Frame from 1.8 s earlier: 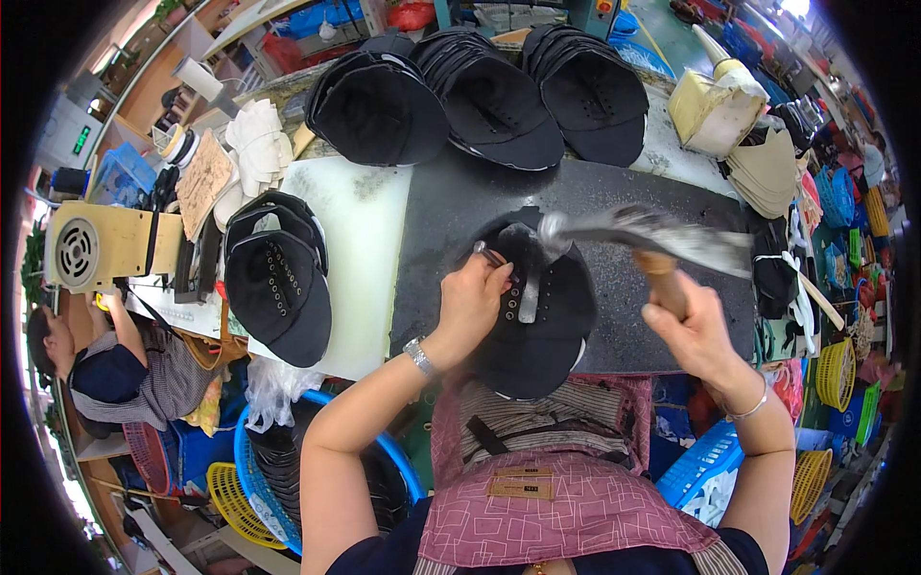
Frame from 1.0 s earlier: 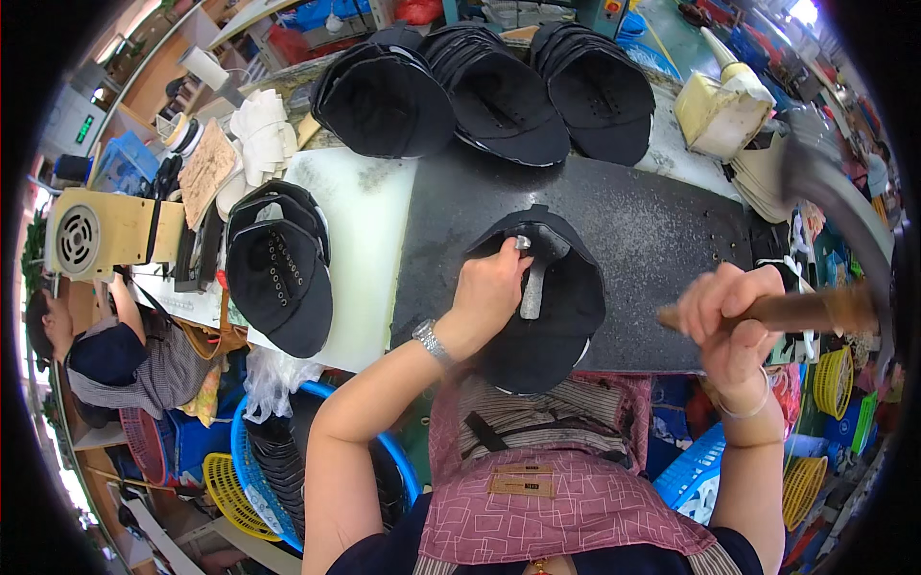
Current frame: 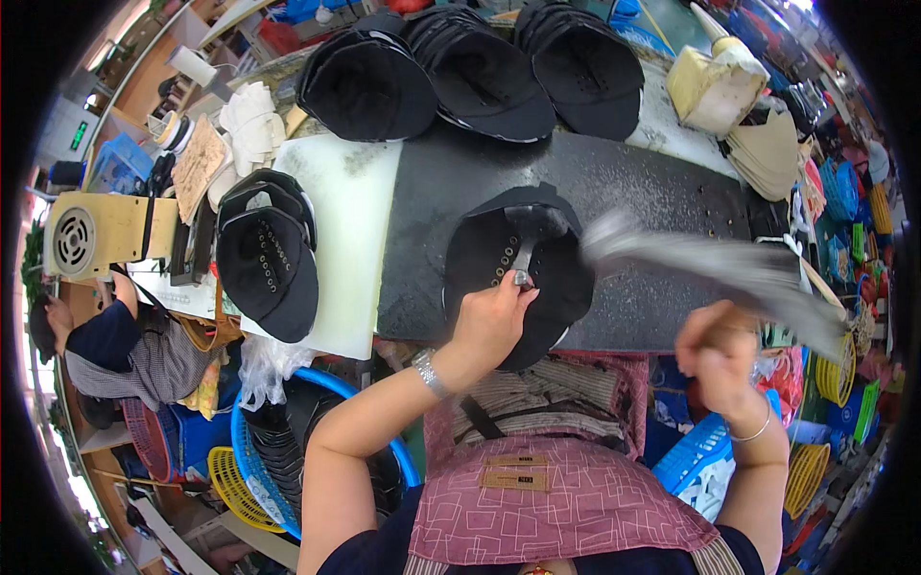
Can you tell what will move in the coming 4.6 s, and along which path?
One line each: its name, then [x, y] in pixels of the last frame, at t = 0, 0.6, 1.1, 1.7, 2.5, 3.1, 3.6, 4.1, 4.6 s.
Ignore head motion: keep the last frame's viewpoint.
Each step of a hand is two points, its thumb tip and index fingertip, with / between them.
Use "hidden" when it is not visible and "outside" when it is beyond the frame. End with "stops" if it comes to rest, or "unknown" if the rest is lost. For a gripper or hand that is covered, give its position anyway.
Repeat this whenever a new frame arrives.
wooden-handled hammer: [734, 302] [791, 318] [647, 310] [632, 326] [658, 295] [701, 284] [663, 157] [508, 141] [547, 393]
small metal eyelet punch: [522, 280] [524, 268] [521, 246] [522, 239] [536, 230] [584, 251] [551, 200] [240, 224] hidden
black shoe upper with eyelets: [520, 276] [520, 277] [524, 279] [529, 283] [536, 283] [542, 283] [526, 296] [287, 263] [284, 240]
black shoe upper with eyelets: [489, 86] [489, 86] [489, 86] [489, 86] [489, 86] [489, 86] [489, 86] [489, 86] [510, 290]
left hand: [530, 291]/[524, 286] [531, 283]/[525, 279] [533, 261]/[530, 262] [539, 254]/[533, 252] [549, 246]/[547, 244] [575, 260]/[568, 251] [523, 233]/[516, 214] [247, 243]/[239, 243] [247, 211]/[242, 203]
right hand: [677, 362]/[679, 353] [686, 335]/[679, 330] [645, 347]/[648, 322] [635, 358]/[648, 351] [650, 329]/[654, 312] [678, 318]/[687, 313] [644, 187]/[641, 168] [551, 141]/[530, 122] [580, 361]/[562, 346]

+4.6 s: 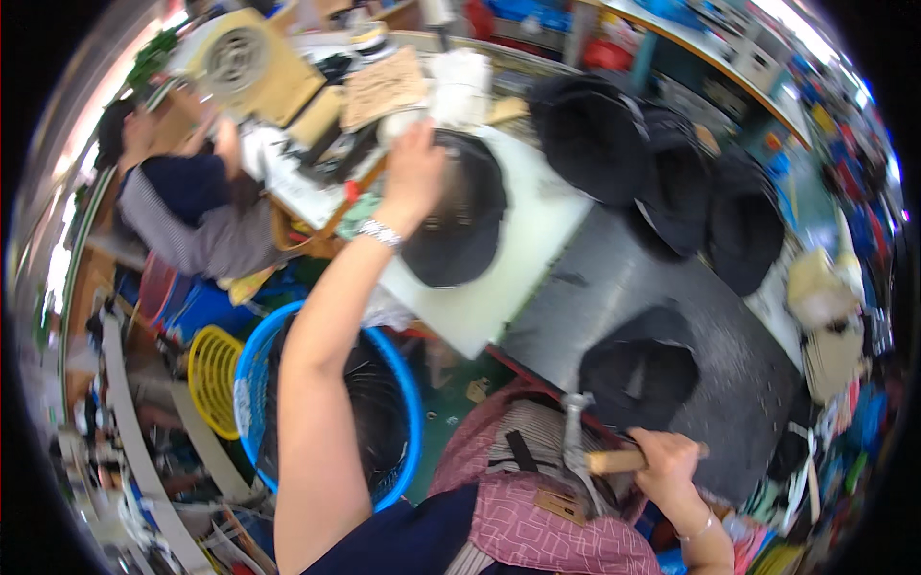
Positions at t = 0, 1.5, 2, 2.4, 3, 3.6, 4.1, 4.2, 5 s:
wooden-handled hammer: [604, 461] [803, 487] [761, 402] [701, 406] [698, 401] [701, 416] [670, 442] [688, 438] [688, 428]
small metal eyelet punch: hidden [622, 374] [620, 337] [618, 323] [621, 319] [646, 328] [612, 352] [615, 358] [637, 356]
left hand: [439, 165]/[439, 155] [620, 378]/[614, 370] [623, 354]/[619, 346] [623, 348]/[618, 342] [627, 336]/[623, 332] [639, 346]/[642, 328] [616, 368]/[615, 364] [619, 370]/[618, 366] [630, 375]/[628, 367]
right hand: [641, 449]/[638, 431] [729, 446]/[725, 453] [726, 436]/[730, 435] [685, 439]/[694, 434] [685, 428]/[693, 415] [688, 446]/[697, 437] [665, 469]/[679, 465] [682, 463]/[694, 459] [683, 453]/[692, 440]

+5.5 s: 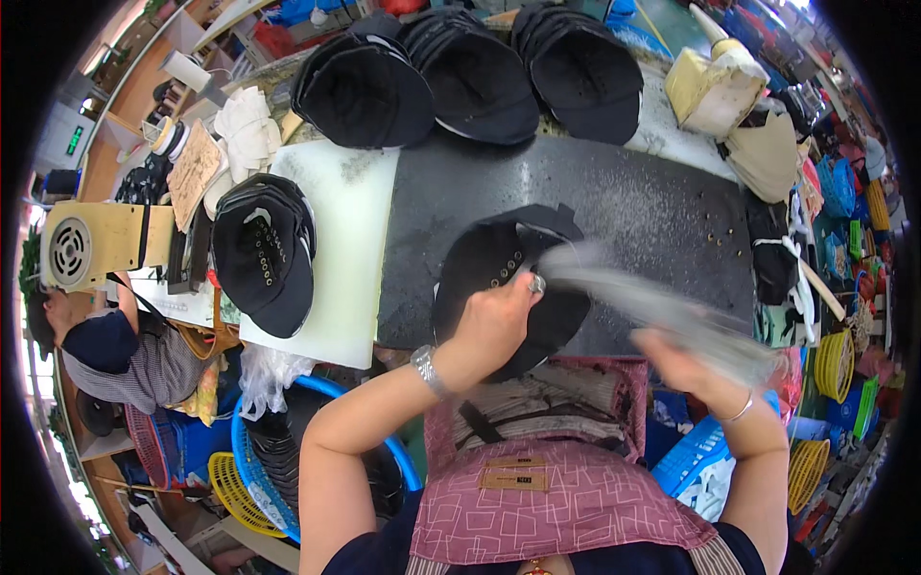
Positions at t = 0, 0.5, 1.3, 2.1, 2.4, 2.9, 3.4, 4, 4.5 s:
wooden-handled hammer: [662, 323] [804, 339] [656, 307] [497, 139] [510, 178] [561, 237] [571, 199] [562, 203] [525, 187]
small metal eyelet punch: [535, 286] [524, 264] hidden [214, 237] [249, 212] hidden hidden hidden hidden
black shoe upper with eyelets: [512, 292] [510, 292] [516, 291] [258, 273] [263, 235] hidden hidden hidden hidden
stack of black shoe uppers with eyelets: [263, 252] [263, 252] [263, 252] [263, 252] [263, 228] [265, 229] [320, 544] [350, 506] [347, 506]
left hand: [529, 291]/[523, 287] [531, 277]/[525, 273] [544, 271]/[537, 263] [228, 251]/[220, 249] [245, 222]/[240, 215] [241, 216]/[236, 213] [297, 540]/[293, 538] [342, 525]/[338, 522] [311, 558]/[309, 558]
right hand: [639, 346]/[643, 331] [716, 345]/[706, 358] [653, 334]/[655, 324] [522, 142]/[515, 117] [537, 161]/[532, 147] [571, 224]/[569, 210] [590, 199]/[575, 181] [587, 199]/[572, 183] [541, 163]/[524, 138]

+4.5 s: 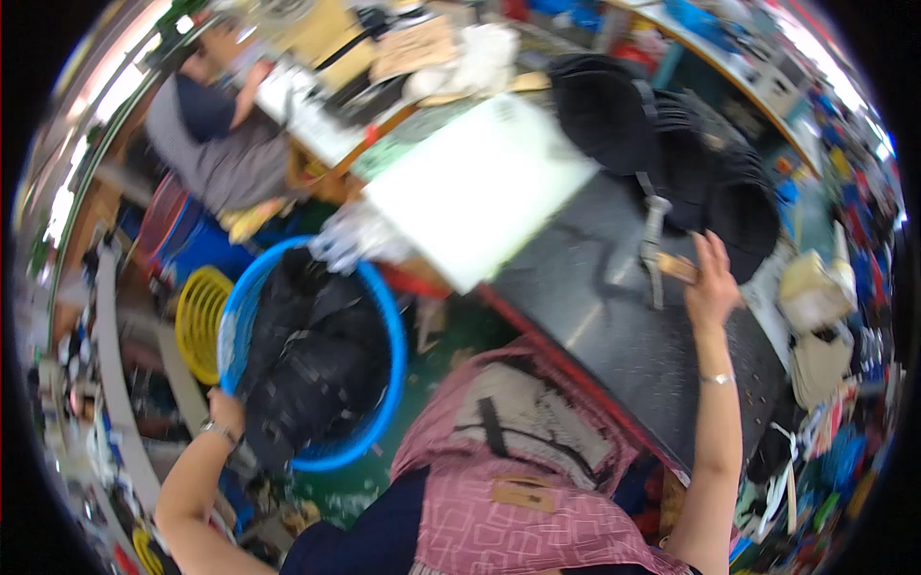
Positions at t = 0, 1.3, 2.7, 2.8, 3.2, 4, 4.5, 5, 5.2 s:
wooden-handled hammer: [672, 266] [685, 393] [695, 378] [728, 367] [698, 382] [775, 393] [677, 429] [679, 421] [697, 418]
small metal eyelet punch: hidden [614, 313] [618, 286] [620, 290] [624, 282] [639, 295] [632, 328] [630, 317] [629, 313]
left hand: [228, 408]/[225, 406] [613, 326]/[614, 320] [622, 304]/[618, 300] [622, 306]/[620, 301] [628, 304]/[625, 299] [637, 304]/[635, 299] [637, 335]/[633, 333] [632, 358]/[633, 350] [634, 331]/[630, 329]
right hand: [691, 259]/[697, 234] [679, 421]/[686, 405] [682, 399]/[688, 403] [711, 393]/[713, 398] [682, 402]/[687, 400] [737, 402]/[737, 400] [667, 449]/[677, 448] [672, 441]/[676, 437] [681, 434]/[688, 425]

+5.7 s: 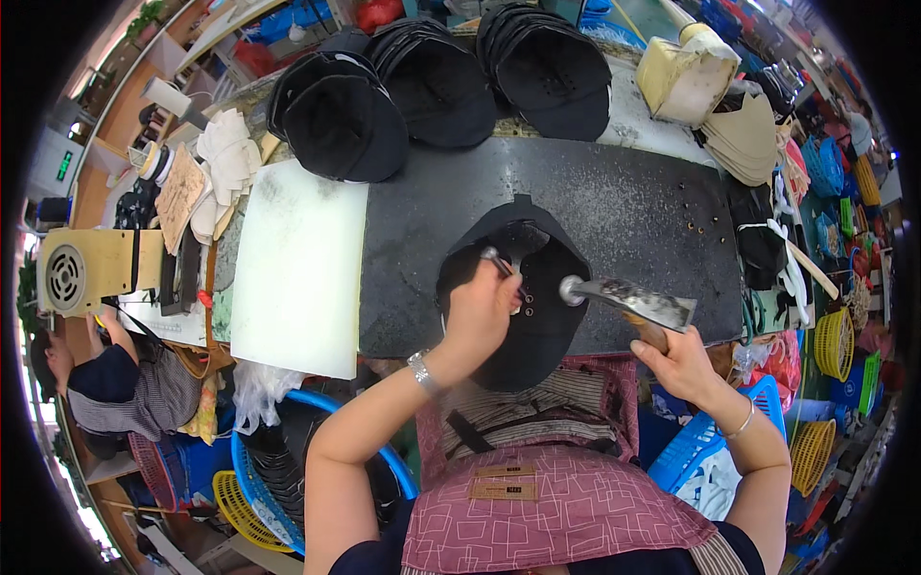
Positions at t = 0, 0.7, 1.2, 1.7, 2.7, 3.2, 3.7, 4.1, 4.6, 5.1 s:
wooden-handled hammer: [640, 319] [627, 303] [840, 299] [654, 294] [645, 172] [344, 66] [538, 69] [556, 84] [572, 141] [632, 247]
small metal eyelet punch: [499, 262] [500, 250] [529, 268] [511, 239] [489, 195] [337, 235] [240, 271] [459, 161] [383, 147] [425, 199]
black shoe upper with eyelets: [517, 295] [519, 295] [518, 295] [524, 289] [514, 281] [301, 271] [289, 265] stops
stack of black shoe uppers: [338, 116] [338, 116] [338, 116] [338, 116] [338, 116] [342, 118] [479, 150] [469, 94] [471, 118] [471, 118]
black shoe upper with eyelets: hidden hidden hidden hidden hidden hidden [347, 128] [445, 152] [453, 137] [471, 152]
left hand: [518, 281]/[514, 282] [516, 265]/[511, 264] [534, 276]/[527, 272] [523, 250]/[519, 250] [477, 220]/[470, 204] [261, 264]/[253, 259] [249, 261]/[238, 256] [461, 187]/[453, 174] [380, 140]/[385, 142] [442, 219]/[440, 208]
right hand: [635, 350]/[633, 333] [626, 333]/[631, 319] [782, 318]/[766, 307] [645, 325]/[646, 305] [622, 209]/[625, 203] [357, 85]/[369, 52] [521, 101]/[530, 101] [552, 111]/[561, 99] [567, 177]/[567, 166] [636, 298]/[631, 274]

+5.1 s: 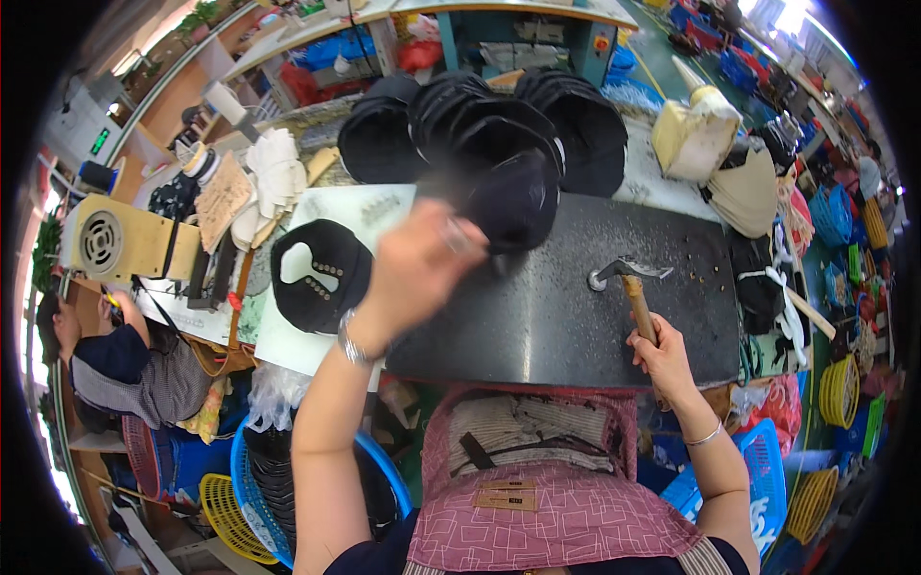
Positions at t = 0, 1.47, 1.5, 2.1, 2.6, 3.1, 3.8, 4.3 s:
wooden-handled hammer: [633, 292] [594, 317] [594, 317] [667, 323] [656, 334] stops
small metal eyelet punch: [458, 239] [464, 307] [465, 307] hidden hidden [405, 327] [427, 347] [448, 389]
black shoe upper with eyelets: [497, 201] [520, 335] [518, 336] [525, 330] [529, 321] [480, 295] [488, 307] [502, 313]
left hand: [470, 257]/[469, 247] [486, 320]/[482, 316] [484, 318]/[481, 316] [455, 357]/[474, 348] [486, 370]/[528, 350] [447, 316]/[464, 302] [472, 335]/[488, 337] [496, 363]/[503, 354]
right hand: [635, 336]/[631, 316] [601, 355]/[613, 347] [601, 353]/[613, 345] [675, 347]/[684, 326] [695, 286]/[706, 270] [690, 282]/[694, 281] [533, 350]/[532, 336] [534, 357]/[538, 342]

